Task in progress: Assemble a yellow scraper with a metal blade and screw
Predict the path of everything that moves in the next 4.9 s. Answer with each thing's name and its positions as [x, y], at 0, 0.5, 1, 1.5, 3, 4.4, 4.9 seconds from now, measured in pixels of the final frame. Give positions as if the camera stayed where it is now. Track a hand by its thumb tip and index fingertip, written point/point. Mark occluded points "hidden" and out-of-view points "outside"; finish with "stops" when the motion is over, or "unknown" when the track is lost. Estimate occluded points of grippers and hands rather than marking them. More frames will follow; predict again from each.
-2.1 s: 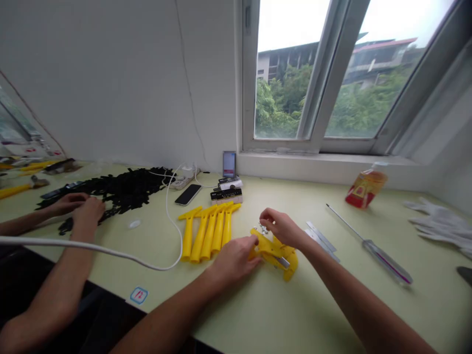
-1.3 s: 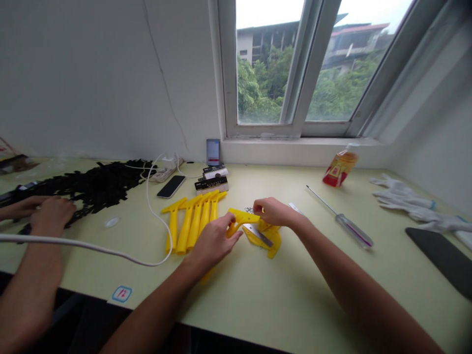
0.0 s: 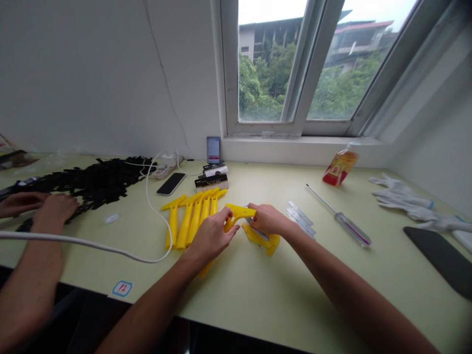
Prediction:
metal scraper blade: [260, 233] [268, 221] [298, 220] hidden hidden hidden hidden
pile of yellow clamp plates: [264, 239] [264, 239] [264, 239] [264, 239] [264, 227] [266, 222] [264, 220]
right hand: [252, 223]/[250, 217] [261, 216]/[255, 204] [287, 210]/[285, 205] [251, 239]/[251, 232] [257, 231]/[250, 232] [273, 234]/[269, 213] [261, 232]/[257, 216]

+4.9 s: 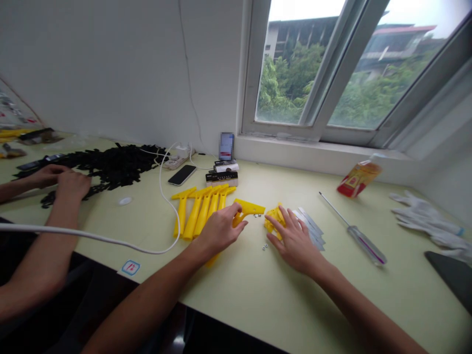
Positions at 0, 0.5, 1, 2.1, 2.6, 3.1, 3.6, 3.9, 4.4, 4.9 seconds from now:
yellow scraper handle: [239, 216] [239, 217] [240, 216] [238, 213] [238, 212] [233, 212] [186, 197] [183, 215] [182, 213] [190, 213]
left hand: [247, 222]/[241, 216] [246, 222]/[241, 215] [245, 219]/[241, 214] [243, 218]/[239, 213] [243, 217]/[238, 212] [242, 216]/[236, 214] [196, 190]/[192, 193] [192, 195]/[188, 196] [194, 189]/[187, 188] [210, 206]/[207, 192]
right hand: [268, 233]/[265, 218] [273, 234]/[269, 222] [261, 275]/[257, 240] [243, 247]/[248, 221] [248, 239]/[258, 216] [249, 213]/[257, 197] [297, 222]/[296, 205] [317, 226]/[314, 213] stops

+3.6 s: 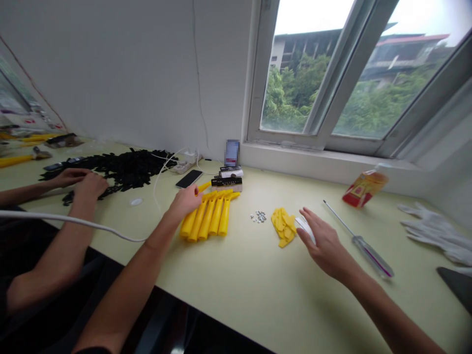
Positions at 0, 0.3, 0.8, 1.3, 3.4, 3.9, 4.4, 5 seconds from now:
yellow scraper handle: [193, 200] [189, 216] [187, 215] [195, 215] stops
yellow scraper handle: [224, 215] [224, 215] [224, 215] [224, 215] [224, 215] [224, 215] [239, 215] [252, 172]
left hand: [201, 194]/[198, 196] [198, 199]/[194, 200] [200, 193]/[193, 192] [215, 210]/[211, 196] [240, 214]/[235, 210] [239, 210]/[234, 212] [244, 210]/[242, 208] [253, 165]/[258, 169]
right hand: [299, 229]/[299, 212] [319, 234]/[316, 221] [318, 234]/[314, 221] [317, 235]/[313, 223] [362, 240]/[371, 236] [359, 243]/[365, 242] [360, 248]/[362, 240] [360, 243]/[365, 238]

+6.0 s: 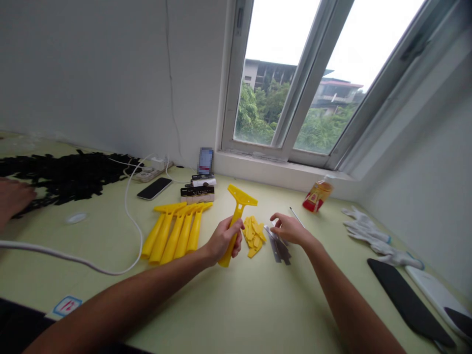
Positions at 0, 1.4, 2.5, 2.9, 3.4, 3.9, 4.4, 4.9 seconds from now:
yellow scraper handle: [234, 228] [245, 254] [260, 272] [258, 279] [243, 274] [243, 267] [234, 264] [232, 264]
metal scraper blade: [279, 239] [285, 225] [266, 232] [259, 235] [253, 235] [245, 228] [241, 224] [241, 225]
yellow clamp plate: hidden hidden hidden hidden hidden hidden [257, 232] [270, 213]
left hand: [244, 219]/[242, 228] [248, 245]/[248, 254] [256, 265]/[258, 267] [255, 260]/[252, 258] [252, 251]/[246, 254] [245, 241]/[239, 245] [242, 238]/[237, 240] [242, 239]/[238, 242]
right hand: [273, 229]/[271, 223] [278, 221]/[273, 210] [261, 229]/[252, 209] [255, 232]/[245, 213] [251, 231]/[242, 217] [260, 219]/[254, 214] [255, 228]/[255, 219] [272, 214]/[268, 210]

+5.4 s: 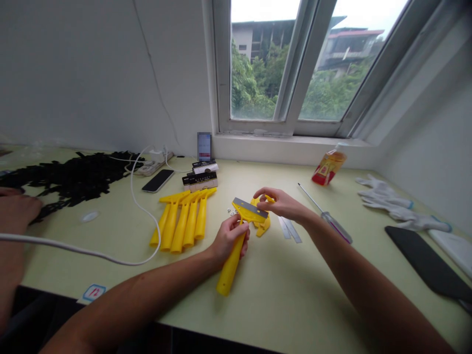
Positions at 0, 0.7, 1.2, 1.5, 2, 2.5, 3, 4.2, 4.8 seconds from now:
yellow scraper handle: [234, 252] [232, 257] [228, 262] [228, 263] [229, 262] [230, 262] [231, 263] [231, 262] [233, 260]
metal scraper blade: [250, 207] [249, 213] [246, 218] [247, 218] [247, 218] [249, 219] stops
yellow clamp plate: [268, 200] [263, 206] [259, 213] [260, 212] [272, 202] [274, 208] [285, 201] [293, 177] [256, 207]
right hand: [257, 204]/[254, 201] [255, 213]/[247, 202] [250, 219]/[241, 207] [250, 220]/[243, 209] [263, 203]/[263, 205] [275, 205]/[273, 207] [282, 201]/[281, 195] [296, 171]/[297, 161] [260, 208]/[254, 207]

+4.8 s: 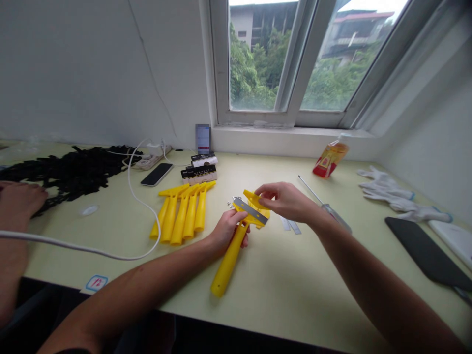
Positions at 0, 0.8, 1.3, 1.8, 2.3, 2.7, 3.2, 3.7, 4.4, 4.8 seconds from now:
yellow scraper handle: [232, 252] [229, 256] [218, 235] [222, 235] [222, 237] [226, 250] [224, 246] [232, 226] [223, 213] [227, 212]
metal scraper blade: [251, 211] [244, 205] [233, 189] [226, 190] [231, 193] [245, 206] [257, 214] [256, 207] [243, 193] [245, 195]
yellow clamp plate: [255, 200] [248, 216] [231, 195] [225, 196] [230, 199] [241, 210] [250, 213] [251, 211] [239, 197] [241, 199]
left hand: [249, 213]/[249, 218] [248, 211]/[244, 224] [237, 196]/[233, 205] [230, 193]/[229, 202] [234, 196]/[231, 205] [249, 207]/[243, 217] [253, 214]/[248, 207] [247, 219]/[244, 198] [232, 207]/[232, 190] [234, 209]/[236, 190]
right hand: [260, 201]/[253, 200] [248, 210]/[254, 210] [253, 197]/[249, 201] [237, 205]/[237, 208] [245, 192]/[245, 194] [237, 203]/[237, 204] [241, 204]/[239, 190] [247, 192]/[245, 190] [244, 209]/[244, 210] [242, 211]/[242, 210]

